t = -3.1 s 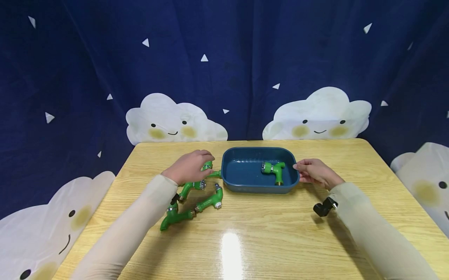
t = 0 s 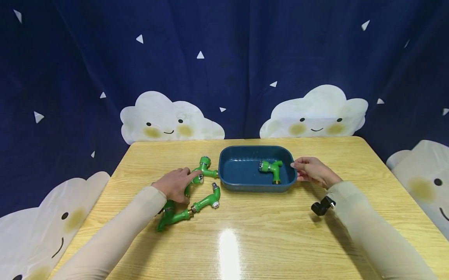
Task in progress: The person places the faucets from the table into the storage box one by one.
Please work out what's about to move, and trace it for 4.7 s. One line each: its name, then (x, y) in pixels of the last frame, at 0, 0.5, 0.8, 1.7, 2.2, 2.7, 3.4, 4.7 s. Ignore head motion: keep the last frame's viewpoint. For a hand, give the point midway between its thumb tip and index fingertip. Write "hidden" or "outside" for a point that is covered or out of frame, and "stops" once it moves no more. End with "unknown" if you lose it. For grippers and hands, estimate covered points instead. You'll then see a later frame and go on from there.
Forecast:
green faucet with chrome cap: (192, 183) (192, 184) (192, 184) (192, 182) (192, 181) (189, 178) (188, 175) (203, 164)
left hand: (198, 187) (198, 186) (198, 186) (200, 184) (199, 184) (197, 181) (197, 177) (212, 165)

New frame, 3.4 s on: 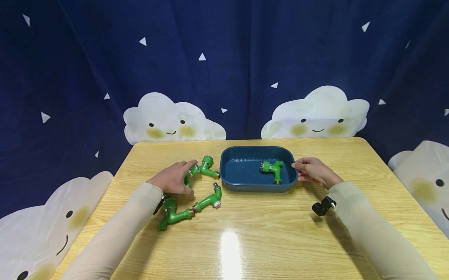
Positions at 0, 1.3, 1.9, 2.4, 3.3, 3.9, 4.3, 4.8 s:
green faucet with chrome cap: (189, 174) (204, 164) (215, 161) (226, 159) (244, 157) (247, 159) stops
left hand: (198, 177) (213, 165) (225, 164) (236, 161) (253, 160) (253, 162) (252, 160) (251, 158)

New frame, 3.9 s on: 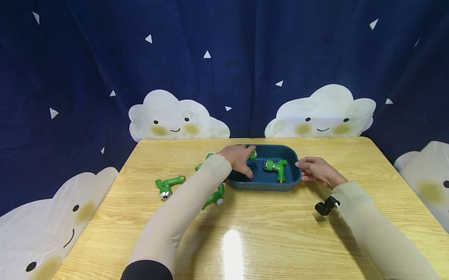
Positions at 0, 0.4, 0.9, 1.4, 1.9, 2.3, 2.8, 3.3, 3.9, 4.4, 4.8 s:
green faucet with chrome cap: (250, 157) (249, 158) (248, 159) (249, 165) (250, 167) (251, 168) (250, 169) hidden hidden hidden (245, 168)
left hand: (256, 161) (255, 158) (255, 157) (256, 161) (257, 162) (258, 163) (259, 163) (259, 164) (259, 163) (265, 150) (265, 147)

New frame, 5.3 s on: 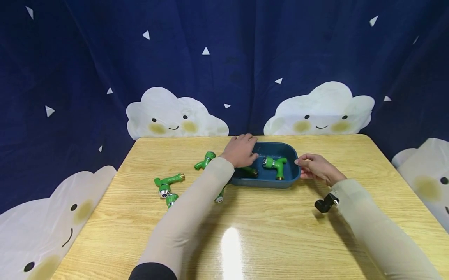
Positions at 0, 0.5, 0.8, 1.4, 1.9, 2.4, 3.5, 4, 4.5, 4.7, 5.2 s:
green faucet with metal nozzle: (220, 195) (220, 195) (220, 195) (220, 195) (220, 195) (220, 195) (215, 196) (213, 197) (210, 196) stops
left hand: (259, 146) (256, 147) (253, 149) (239, 168) (221, 187) (219, 191) (219, 193) (212, 196) stops

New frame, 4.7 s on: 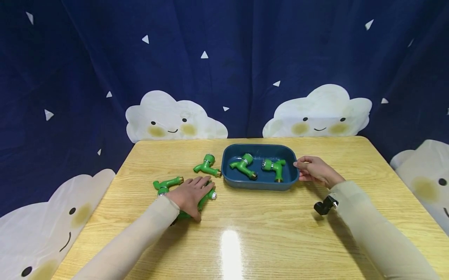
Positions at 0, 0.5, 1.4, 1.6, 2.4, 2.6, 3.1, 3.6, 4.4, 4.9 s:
green faucet with metal nozzle: (206, 198) (205, 198) (206, 196) (207, 195) (208, 194) (208, 194) (207, 193) (205, 190) (202, 183) (207, 176)
left hand: (211, 201) (210, 200) (212, 198) (214, 198) (217, 198) (216, 198) (215, 197) (213, 192) (210, 185) (215, 179)

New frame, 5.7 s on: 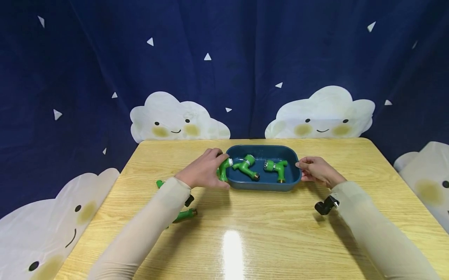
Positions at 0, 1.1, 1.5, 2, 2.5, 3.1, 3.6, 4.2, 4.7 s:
green faucet with metal nozzle: (223, 168) (246, 159) (250, 158) (254, 160) (257, 162) (260, 164) hidden hidden hidden
left hand: (231, 171) (254, 162) (256, 161) (260, 163) (262, 165) (262, 169) (264, 169) (267, 170) (269, 172)

